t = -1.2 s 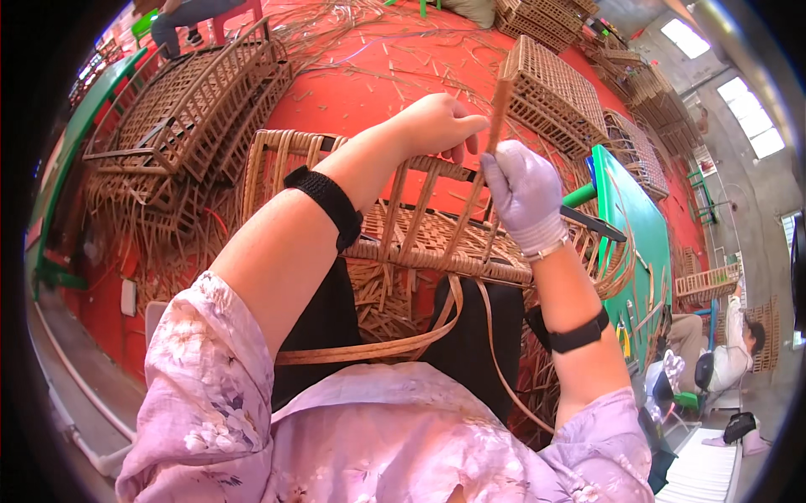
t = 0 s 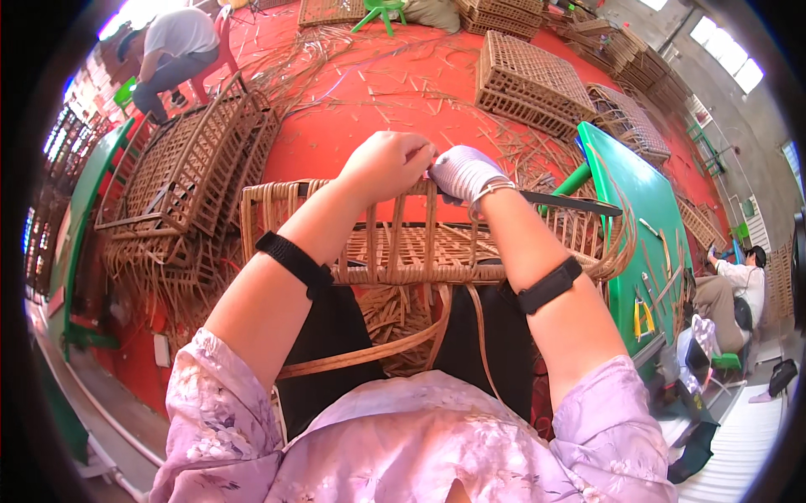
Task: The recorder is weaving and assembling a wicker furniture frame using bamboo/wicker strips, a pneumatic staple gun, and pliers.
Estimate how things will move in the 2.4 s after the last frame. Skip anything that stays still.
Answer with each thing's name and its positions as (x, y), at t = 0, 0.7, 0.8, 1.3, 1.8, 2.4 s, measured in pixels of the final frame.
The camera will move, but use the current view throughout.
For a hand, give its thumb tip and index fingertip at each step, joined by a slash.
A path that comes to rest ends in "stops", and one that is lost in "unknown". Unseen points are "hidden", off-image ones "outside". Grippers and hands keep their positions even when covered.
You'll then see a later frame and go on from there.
left hand: (431, 154)/(424, 155) (434, 193)/(417, 184) (435, 189)/(418, 186) (436, 188)/(420, 183) (426, 219)/(411, 222) (424, 200)/(413, 209)
right hand: (429, 171)/(444, 193) (449, 165)/(452, 155) (450, 205)/(453, 190) (430, 198)/(419, 193) (432, 203)/(426, 206) (437, 219)/(442, 223)

